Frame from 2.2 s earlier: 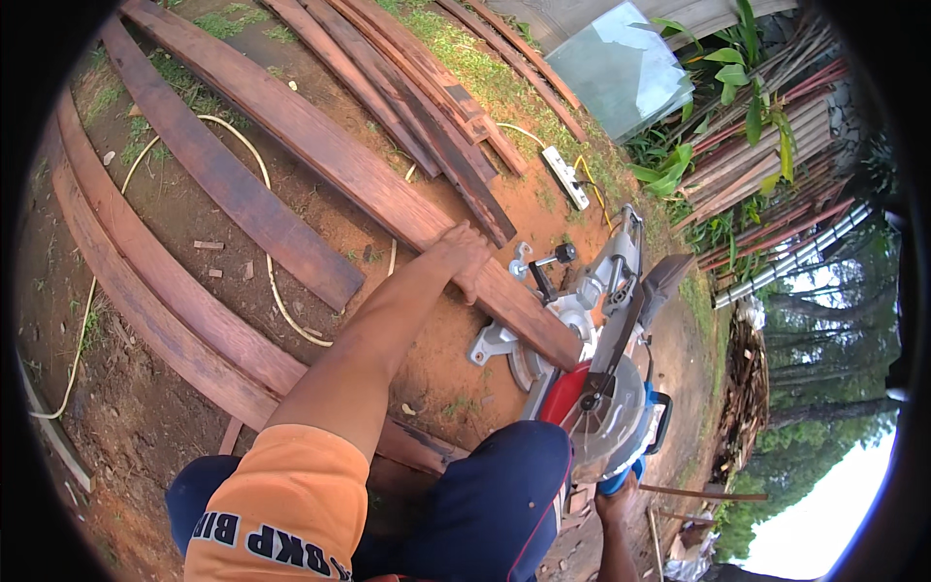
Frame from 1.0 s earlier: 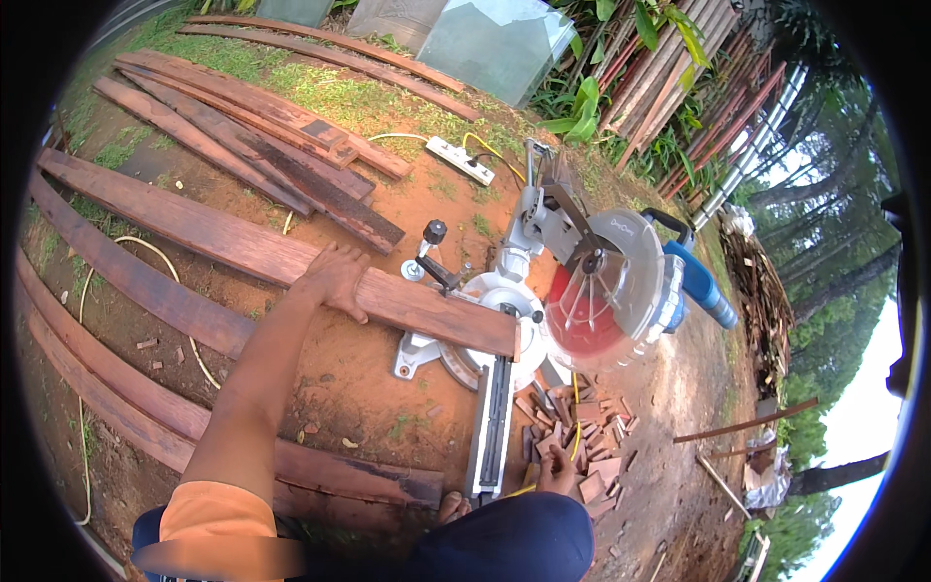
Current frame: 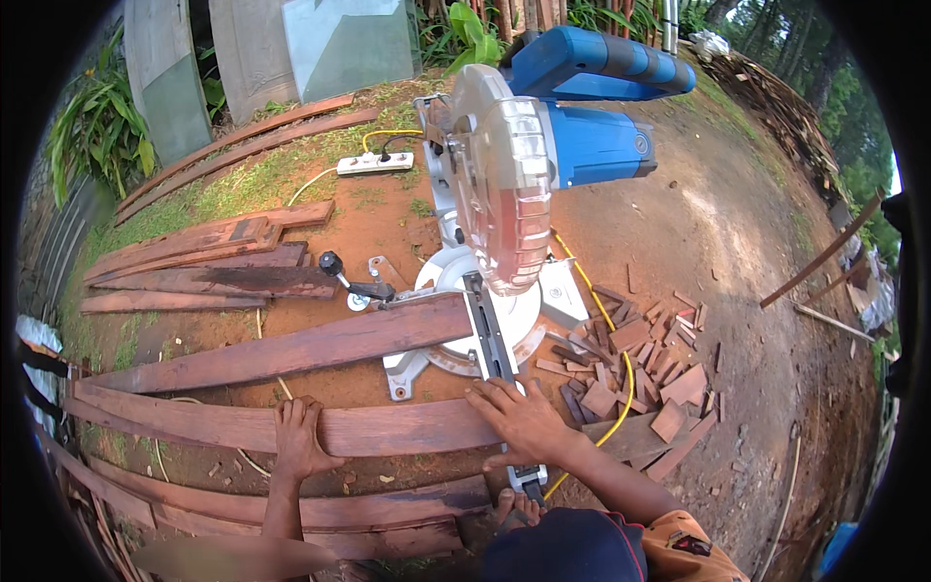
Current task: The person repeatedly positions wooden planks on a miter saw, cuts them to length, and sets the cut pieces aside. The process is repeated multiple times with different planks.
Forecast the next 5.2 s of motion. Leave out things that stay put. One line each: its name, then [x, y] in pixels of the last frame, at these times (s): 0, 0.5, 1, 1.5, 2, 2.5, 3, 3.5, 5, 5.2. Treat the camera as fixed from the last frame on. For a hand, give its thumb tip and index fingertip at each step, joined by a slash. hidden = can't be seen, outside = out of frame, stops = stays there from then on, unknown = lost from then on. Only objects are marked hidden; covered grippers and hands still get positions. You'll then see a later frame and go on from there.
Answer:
reddish-brown wooden plank: [269, 428] [256, 454] [288, 427] [295, 359] [255, 353] [176, 293] [196, 311] stops
purplish-brown wooden plank: hidden [178, 518] [178, 518] [178, 518] [178, 518] [178, 518] [245, 505] [229, 506] [207, 392] [205, 384]
left hand: [345, 458]/[321, 408] [217, 444]/[215, 456] [319, 447]/[341, 435] [289, 387]/[299, 377] [203, 396]/[213, 397] [207, 436]/[220, 426] [218, 477]/[222, 481] [203, 513]/[217, 495] [229, 424]/[241, 415] [249, 428]/[259, 419]
right hand: [492, 456]/[477, 393] [598, 457]/[584, 409] unknown

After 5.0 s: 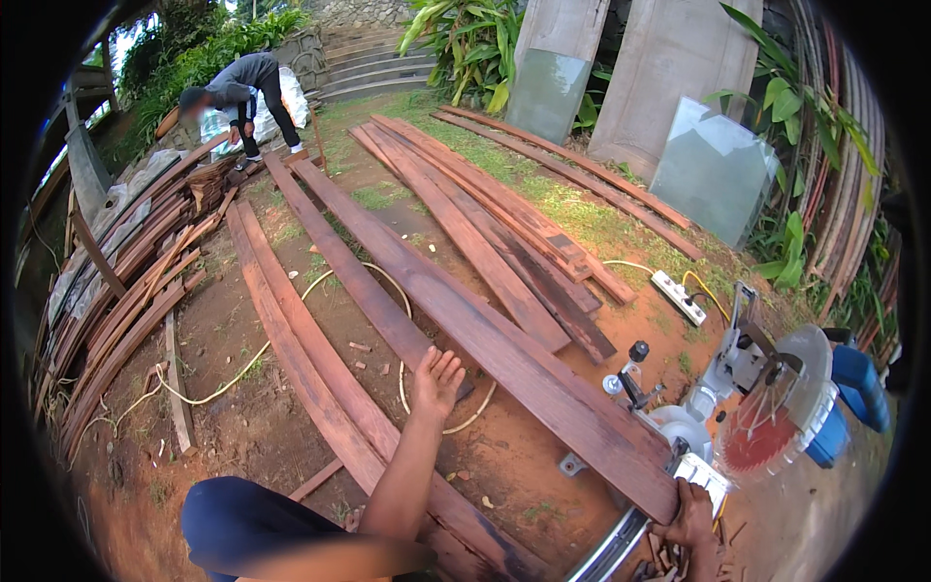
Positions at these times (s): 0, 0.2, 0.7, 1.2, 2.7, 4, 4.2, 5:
purplish-brown wooden plank: [458, 317] [464, 312] [541, 350] [547, 359] [557, 359] [491, 321] [488, 318] [481, 316]
blue and silver miter saw: [771, 396] [771, 396] [771, 396] [771, 396] [771, 396] [672, 545] [676, 543] [684, 542]
left hand: [431, 347]/[442, 351] [445, 367]/[454, 370] [556, 408]/[552, 389] [558, 426]/[586, 381] [564, 429]/[593, 382] [570, 427]/[583, 392] [570, 427]/[579, 395] [573, 428]/[587, 395]
right hand: [653, 531]/[683, 482] [648, 512]/[673, 464] [633, 476]/[656, 449] [651, 492]/[680, 486] [666, 485]/[685, 475] outside outside outside

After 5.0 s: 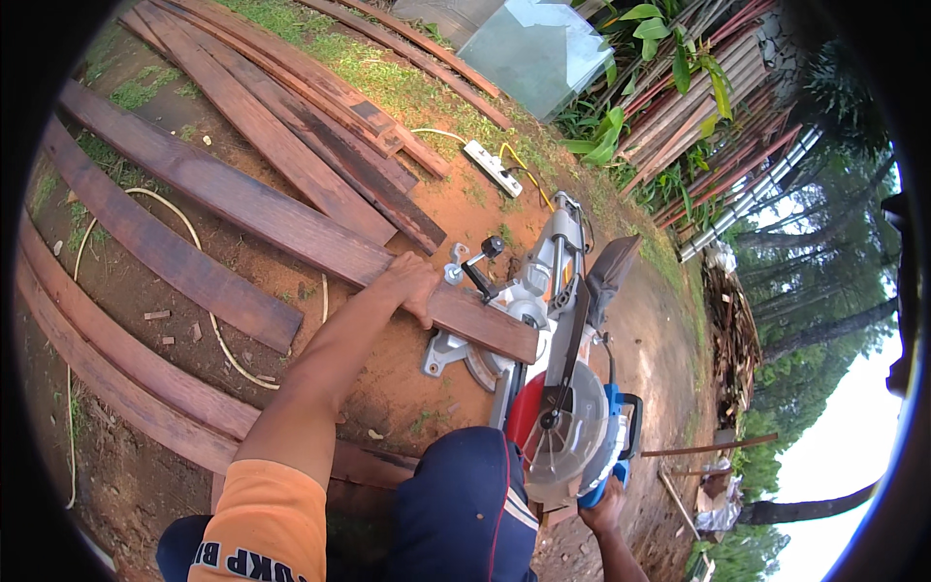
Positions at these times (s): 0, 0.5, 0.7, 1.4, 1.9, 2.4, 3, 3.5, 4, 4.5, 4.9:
purplish-brown wooden plank: [298, 230] [285, 220] [284, 217] [290, 222] [290, 228] [316, 285] [298, 331] [296, 329] [311, 334] [342, 345] [354, 346]
blue and silver miter saw: [560, 407] [571, 363] [571, 352] [577, 329] [621, 314] stops
left hand: [421, 327]/[422, 286] [425, 326]/[425, 289] [426, 325]/[430, 285] [419, 323]/[418, 284] [415, 322]/[422, 272] [379, 356]/[395, 298] [362, 404]/[373, 354] [365, 404]/[377, 352] [399, 407]/[401, 355] [502, 341]/[508, 321] [496, 347]/[490, 337]
right hand: [580, 493]/[596, 478] [597, 450]/[607, 434] [599, 436]/[610, 421] [615, 395]/[641, 371] [681, 351]/[707, 328] [532, 416]/[532, 412] [506, 370]/[517, 331] [506, 358]/[513, 335] [512, 376]/[520, 356] [468, 448]/[497, 429] [475, 446]/[498, 428]

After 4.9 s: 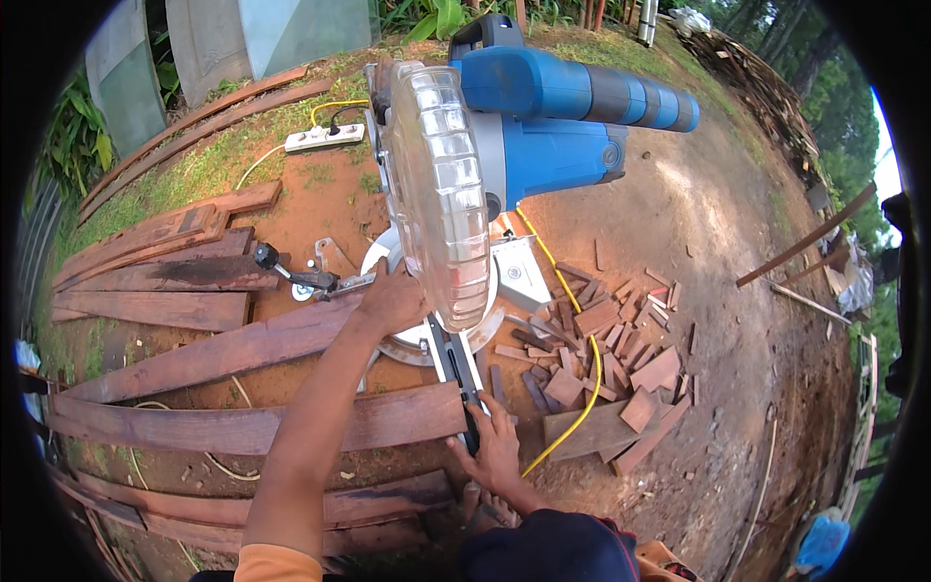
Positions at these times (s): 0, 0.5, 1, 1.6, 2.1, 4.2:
purplish-brown wooden plank: [240, 431] [251, 430] [261, 430] [261, 430] [263, 424] [239, 387]
left hand: [429, 305]/[425, 295] [451, 381]/[446, 372] [459, 388]/[456, 383] [456, 388]/[454, 380] [344, 375]/[344, 365] [241, 455]/[252, 418]
right hand: [451, 440]/[471, 404] [486, 424]/[490, 403] [482, 469]/[490, 442] [477, 433]/[477, 407] [460, 395]/[464, 364] [706, 403]/[715, 367]

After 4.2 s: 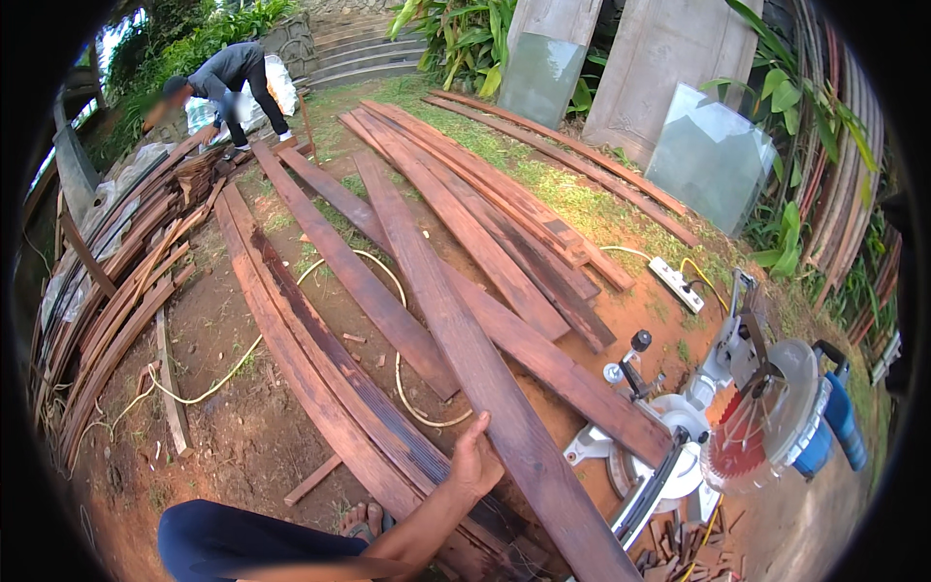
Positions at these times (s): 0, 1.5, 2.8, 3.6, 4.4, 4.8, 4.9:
purplish-brown wooden plank: [473, 356] [492, 218] stops
dark mottled wooden plank: [356, 284] [356, 284] [351, 290] [466, 367] [400, 375] [421, 355] [425, 345]
left hand: [482, 412]/[503, 399] [340, 341]/[353, 336] [404, 347]/[360, 336] [506, 464]/[504, 458] [393, 389]/[417, 392] [434, 375]/[447, 374] [433, 370]/[443, 370]
right hand: outside [497, 421]/[496, 376] [529, 571]/[540, 538] [526, 520]/[564, 453] outside/[690, 571] outside/[686, 570] outside/[679, 569]

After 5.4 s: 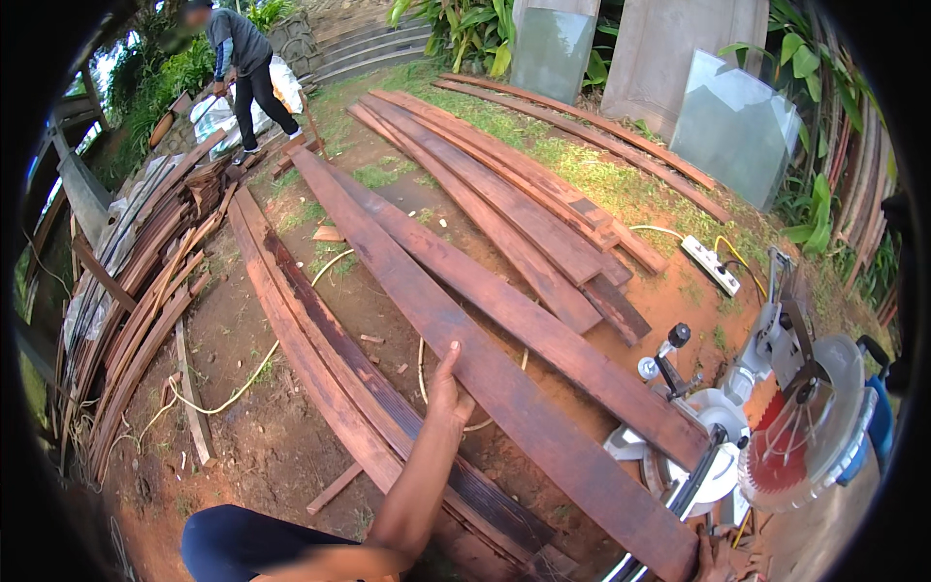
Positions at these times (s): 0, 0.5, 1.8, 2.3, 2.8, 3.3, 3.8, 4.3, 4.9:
dark mottled wooden plank: [463, 345] [479, 302] [558, 344] [553, 337] [538, 328] [529, 321] [517, 308] stops
blue and silver miter saw: [800, 415] [800, 415] [800, 415] [800, 415] [800, 415] [773, 471] [719, 528] [725, 521] [725, 518]
left hand: [456, 341]/[462, 336] [481, 355]/[476, 353] [603, 428]/[629, 371] [607, 426]/[632, 368] [587, 413]/[612, 358] [588, 416]/[613, 361] [602, 415]/[618, 368] [606, 415]/[624, 372] [607, 415]/[625, 369]
right hand: [661, 579]/[705, 532] [650, 488]/[681, 441] [681, 476]/[702, 472] [684, 483]/[703, 469] unknown

